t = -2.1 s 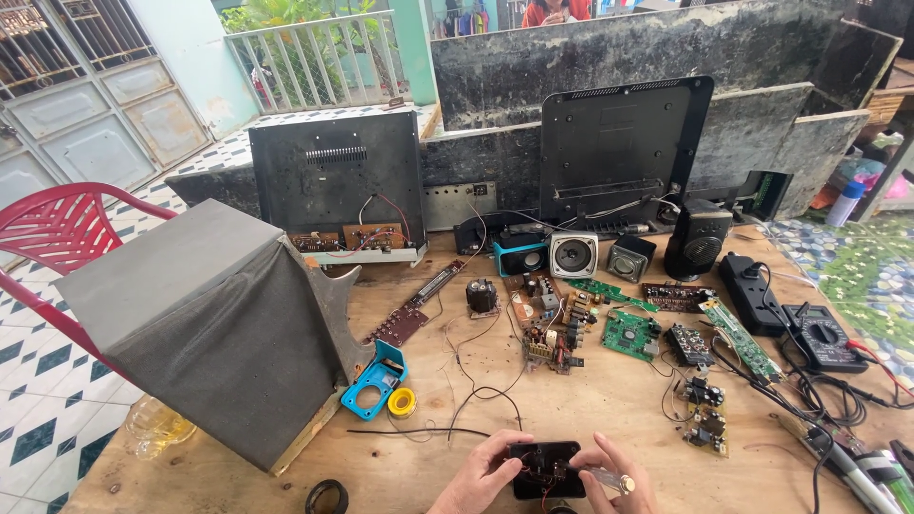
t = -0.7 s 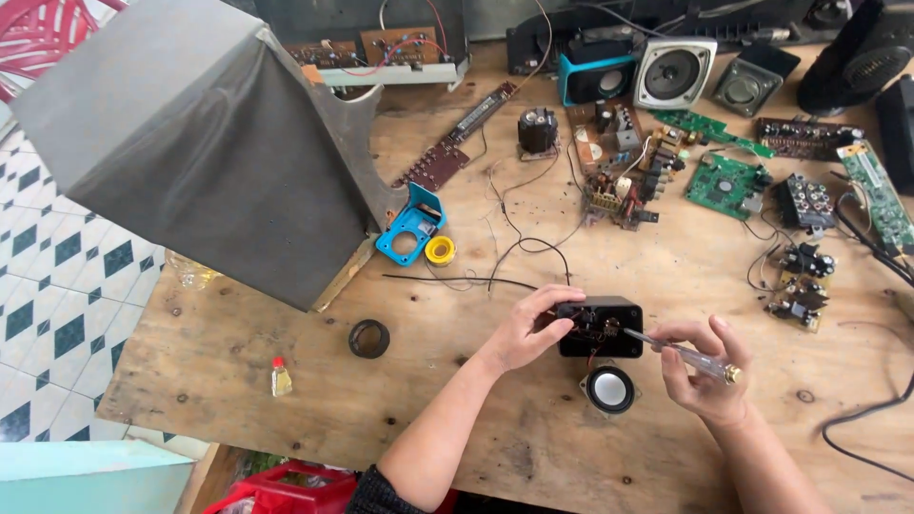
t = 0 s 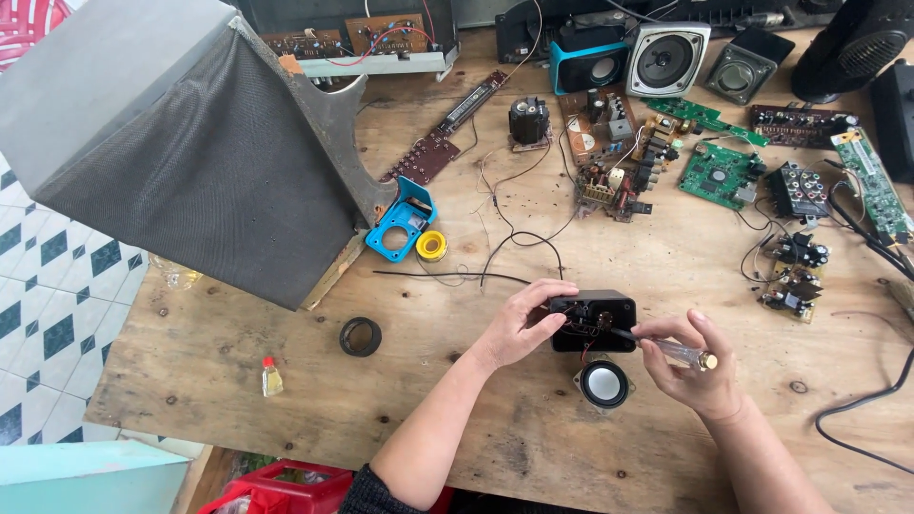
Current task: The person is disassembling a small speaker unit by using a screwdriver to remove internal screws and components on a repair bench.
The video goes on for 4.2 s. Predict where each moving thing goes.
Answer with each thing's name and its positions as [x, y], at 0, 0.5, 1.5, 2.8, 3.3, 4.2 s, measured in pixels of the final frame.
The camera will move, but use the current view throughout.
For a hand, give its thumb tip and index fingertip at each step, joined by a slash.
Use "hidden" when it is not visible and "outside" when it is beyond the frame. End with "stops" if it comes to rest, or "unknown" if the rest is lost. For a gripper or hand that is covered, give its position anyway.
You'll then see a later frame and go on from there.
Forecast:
right hand: [645, 341]/[691, 309] [633, 339]/[664, 334] [631, 335]/[655, 345] stops

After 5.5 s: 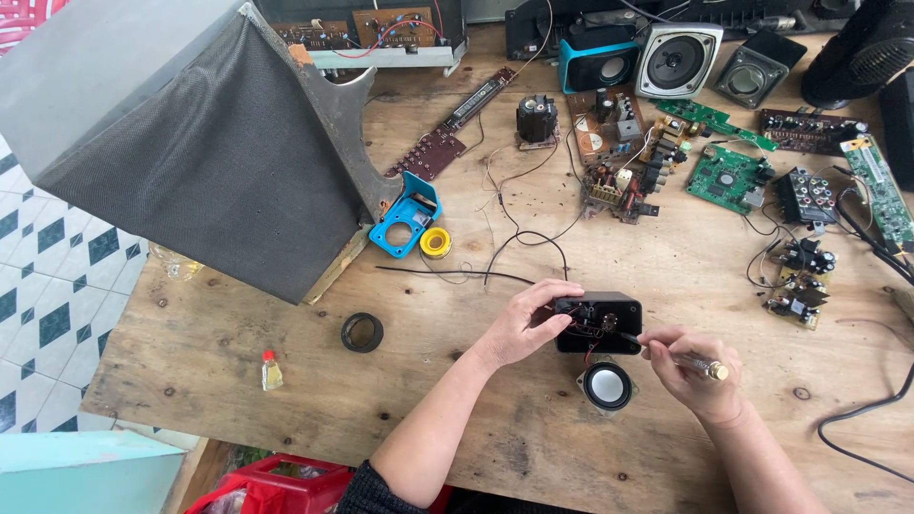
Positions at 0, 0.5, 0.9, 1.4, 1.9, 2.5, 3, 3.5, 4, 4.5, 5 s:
right hand: [650, 339]/[672, 349] [648, 339]/[671, 352] [640, 343]/[662, 354] [641, 342]/[663, 355] [639, 343]/[658, 354] [642, 343]/[663, 354] [650, 341]/[669, 351] [642, 343]/[664, 356] [638, 343]/[660, 350] [637, 352]/[646, 336] [665, 356]/[669, 347]

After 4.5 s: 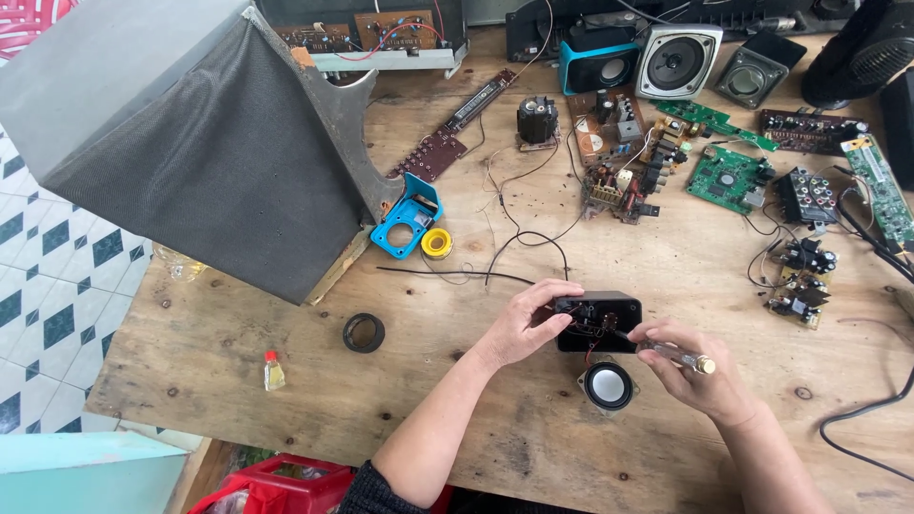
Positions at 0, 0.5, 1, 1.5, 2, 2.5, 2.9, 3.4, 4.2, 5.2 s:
clear-handled screwdriver with metal cap: [667, 350] [681, 353] [669, 351] [665, 352] [671, 342] [673, 342] [673, 341] [687, 349] [672, 351] [662, 349]
right hand: [637, 351]/[647, 335] [665, 355]/[670, 346] [651, 352]/[658, 347] [637, 355]/[648, 345] [645, 347]/[648, 335] [652, 346]/[646, 338] [646, 346]/[659, 335] [667, 346]/[666, 347] [652, 349]/[653, 347] [634, 343]/[640, 340]

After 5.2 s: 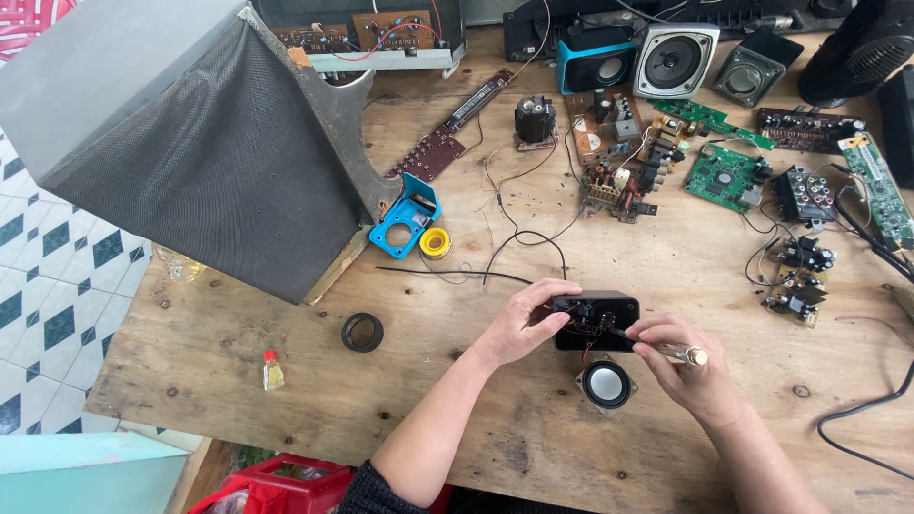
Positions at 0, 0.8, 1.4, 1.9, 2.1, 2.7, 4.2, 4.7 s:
clear-handled screwdriver with metal cap: [660, 347] [661, 347] [690, 346] [663, 348] [656, 353] [665, 341] [648, 342] [653, 343]
right hand: [632, 342]/[638, 339] [632, 343]/[635, 339] [673, 344]/[673, 339] [635, 344]/[645, 338] [626, 350]/[640, 340] [641, 345]/[674, 316] [649, 350]/[673, 346] [646, 348]/[674, 342]

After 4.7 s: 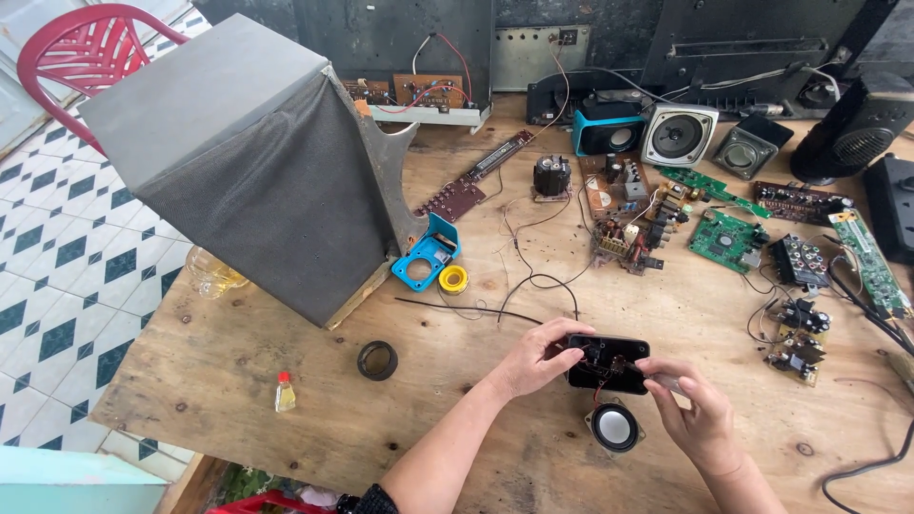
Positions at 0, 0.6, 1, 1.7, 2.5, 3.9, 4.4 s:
clear-handled screwdriver with metal cap: [663, 380] [655, 367] [639, 347] [661, 355] [652, 368] stops
right hand: [655, 386]/[683, 377] [644, 376]/[667, 359] [640, 346]/[618, 330] [655, 363]/[678, 334] [636, 376]/[650, 355] [644, 373]/[653, 355] [648, 380]/[658, 368]

